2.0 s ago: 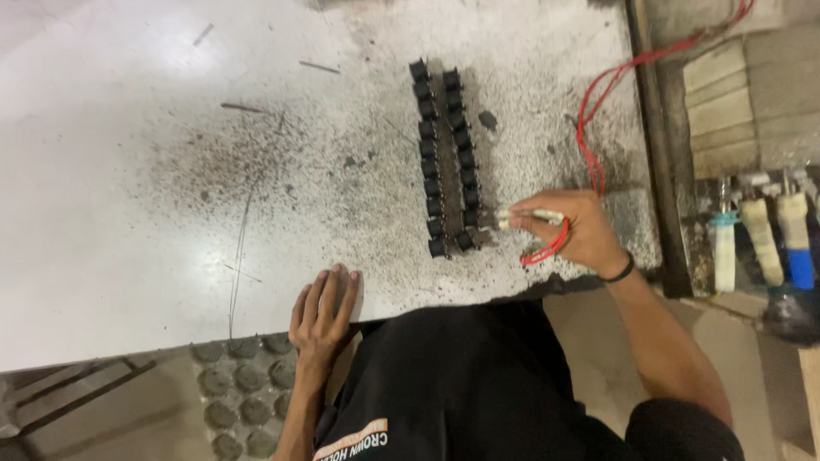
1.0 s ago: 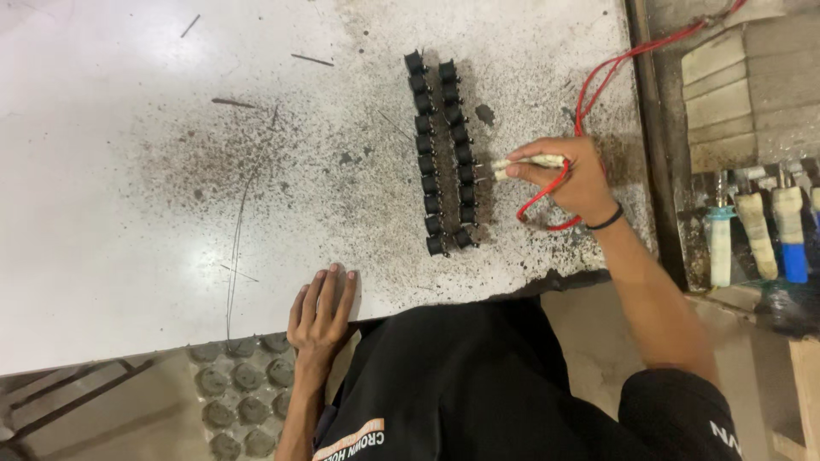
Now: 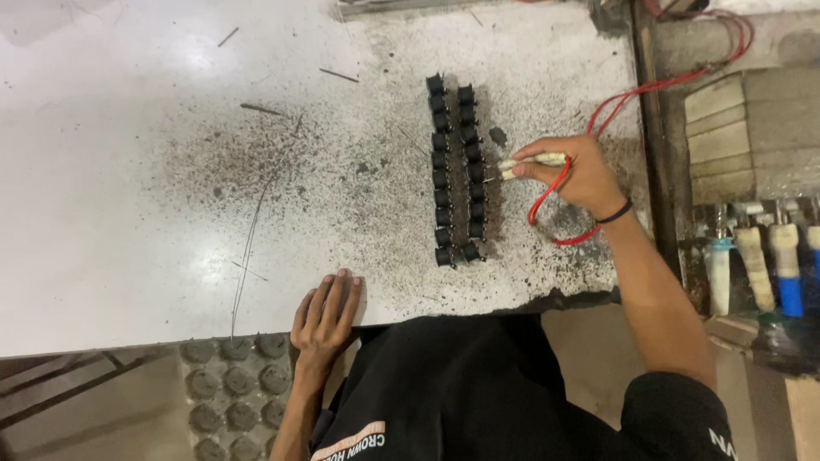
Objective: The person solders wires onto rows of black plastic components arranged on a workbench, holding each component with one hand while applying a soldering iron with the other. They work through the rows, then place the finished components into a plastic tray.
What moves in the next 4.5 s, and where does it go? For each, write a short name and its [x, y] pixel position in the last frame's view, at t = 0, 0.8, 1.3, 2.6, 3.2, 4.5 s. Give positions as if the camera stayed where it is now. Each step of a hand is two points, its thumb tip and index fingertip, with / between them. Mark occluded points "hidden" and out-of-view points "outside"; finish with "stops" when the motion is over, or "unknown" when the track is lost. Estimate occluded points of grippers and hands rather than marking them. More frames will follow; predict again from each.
white test probes with red leads: [534, 161] [530, 142] [541, 124] [519, 98] [521, 78] [498, 80]
left hand: [344, 289]/[354, 276] [328, 120]/[304, 73] [297, 71]/[269, 34] [298, 77]/[264, 40] [297, 79]/[266, 43] [298, 82]/[267, 49]
right hand: [519, 173]/[517, 158] [515, 151]/[513, 136] [521, 135]/[521, 123] [497, 103]/[498, 91] [498, 81]/[498, 69] [480, 91]/[482, 78]

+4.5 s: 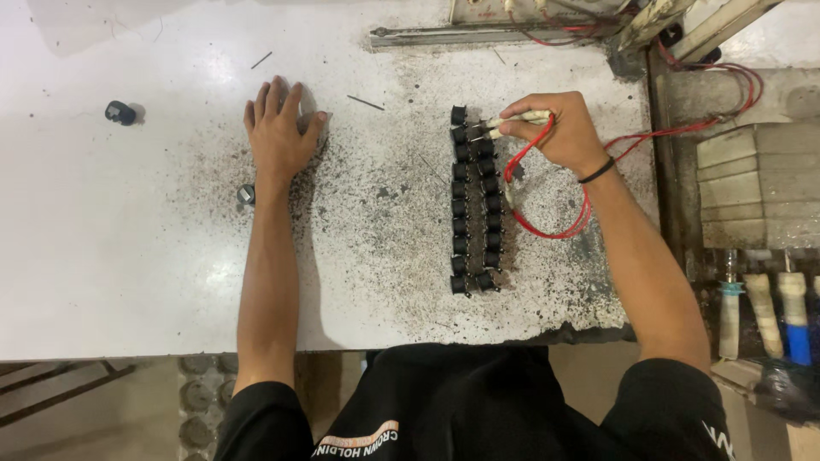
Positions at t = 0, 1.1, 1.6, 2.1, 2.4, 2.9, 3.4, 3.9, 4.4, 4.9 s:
white test probes with red leads: [520, 120] [510, 143] [509, 163] [518, 186] [506, 186] [510, 208] [522, 228] [513, 234] [512, 247] [517, 272]
right hand: [502, 129]/[505, 118] [491, 147]/[492, 137] [496, 170]/[497, 158] [504, 194]/[506, 180] [489, 190]/[491, 178] [496, 214]/[499, 201] [507, 237]/[511, 220] [499, 244]/[500, 229] [495, 255]/[496, 239] [508, 280]/[504, 263]

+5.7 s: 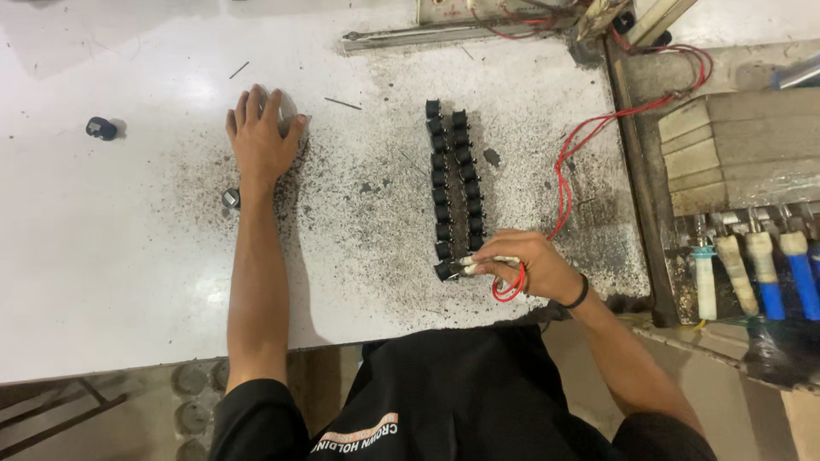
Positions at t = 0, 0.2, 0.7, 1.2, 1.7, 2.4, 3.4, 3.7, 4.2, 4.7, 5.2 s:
white test probes with red leads: [489, 261] [493, 264] [691, 46] [691, 46] [691, 46] [691, 46] [691, 46] [691, 46] [691, 46] hidden hidden
white soldering iron with teal collar: [703, 265] [703, 265] [703, 265] [703, 265] [703, 265] [703, 265] [703, 265] [703, 268] [705, 268] [701, 300] [474, 216]
black plastic coil bobbin: [101, 128] [101, 128] [101, 128] [101, 128] [97, 126] [224, 152] [378, 208] [379, 211] [387, 207] stops
black plastic coil bobbin: [232, 199] [232, 199] [232, 199] [232, 199] [232, 199] [353, 121] [372, 195] [376, 198] stops
left hand: [306, 113]/[278, 83] [306, 112]/[278, 84] [304, 111]/[276, 82] [282, 137]/[258, 111] [112, 105]/[83, 72] [240, 145]/[235, 128] [382, 223]/[386, 177] [374, 225]/[378, 181] [277, 169]/[275, 166] [371, 245]/[381, 235] [490, 253]/[503, 253]
right hand: [482, 271]/[476, 259] [489, 273]/[478, 258] [573, 176]/[550, 159] [500, 198]/[481, 193] [320, 200]/[307, 194] [349, 124]/[349, 109] [529, 206]/[536, 201] [686, 278]/[710, 276] [715, 310]/[721, 306] [726, 314]/[749, 321] [469, 319]/[496, 251]

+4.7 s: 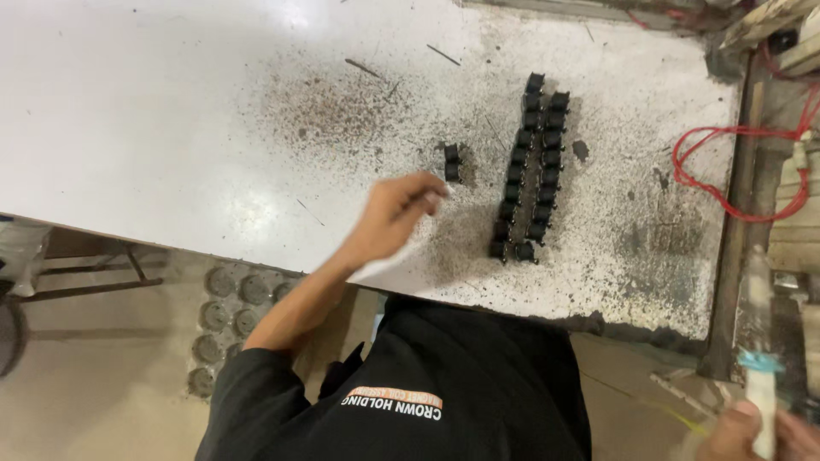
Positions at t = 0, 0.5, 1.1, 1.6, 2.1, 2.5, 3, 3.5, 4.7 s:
white soldering iron with teal collar: [760, 362] [548, 191] [542, 191] [537, 177] [515, 163] [544, 202] [528, 203] [528, 193] [531, 172]
left hand: [430, 200]/[443, 192] [554, 239]/[567, 243] [449, 153]/[453, 139] [454, 160]/[451, 153] [467, 163]/[463, 154] [445, 175]/[446, 164] [455, 189]/[457, 179] [452, 196]/[453, 173] [460, 166]/[460, 154]
right hand: [785, 386]/[809, 401] [512, 297]/[560, 239] [563, 204]/[570, 190] [557, 189]/[568, 177] [532, 174]/[548, 166] [569, 215]/[577, 193] [544, 217]/[554, 200] [550, 202]/[556, 191] [553, 185]/[551, 172]

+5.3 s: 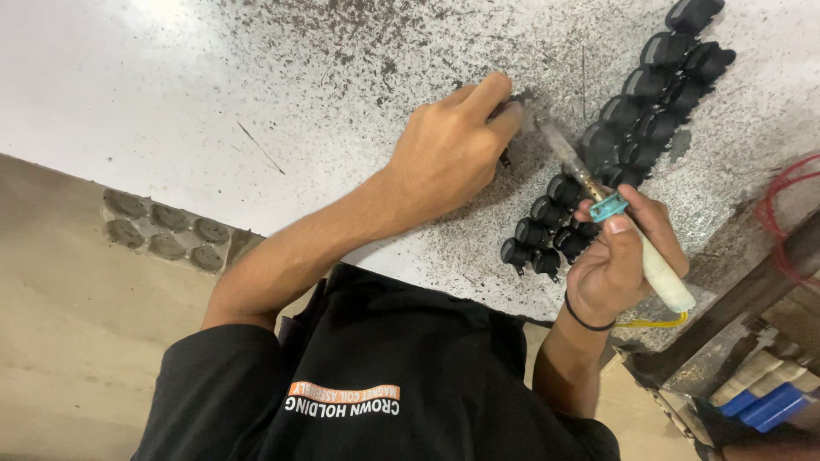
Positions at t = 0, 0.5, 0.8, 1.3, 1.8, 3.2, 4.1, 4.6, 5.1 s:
white soldering iron with teal collar: [609, 207] [598, 209] [598, 208] [591, 237] [584, 237] [580, 239] [693, 408] [714, 381] [742, 367]
left hand: [497, 128]/[508, 111] [496, 127]/[505, 112] [505, 115]/[514, 102] [480, 157]/[494, 143] [487, 156]/[501, 142] [483, 152]/[497, 143] [436, 124]/[454, 124] [437, 111]/[447, 110] [440, 115]/[448, 114]
right hand: [617, 221]/[624, 193] [613, 219]/[621, 189] [609, 224]/[619, 194] [600, 252]/[603, 225] [596, 248]/[607, 224] [594, 248]/[599, 219] [693, 430]/[698, 399] [691, 380]/[702, 381] [777, 366]/[780, 360]

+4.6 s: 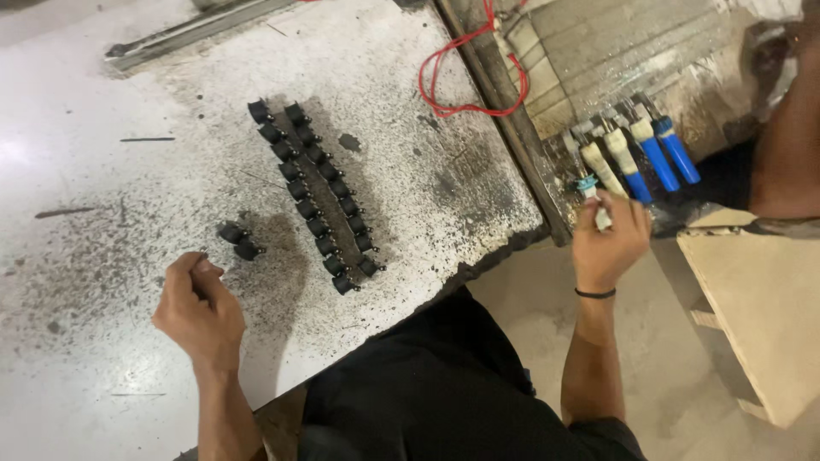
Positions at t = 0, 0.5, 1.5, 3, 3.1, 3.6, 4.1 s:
white test probes with red leads: hidden hidden outside [264, 174] [265, 174] [301, 196] [283, 200]
white soldering iron with teal collar: [589, 190] [576, 165] stops
left hand: [198, 262]/[203, 256] [197, 262]/[201, 257] [191, 249]/[189, 242] [176, 254]/[175, 247] stops
right hand: [595, 204]/[599, 197] [598, 139]/[592, 135] outside [253, 185]/[255, 179] [253, 184]/[258, 178] [292, 206]/[294, 198] [274, 211]/[273, 201]

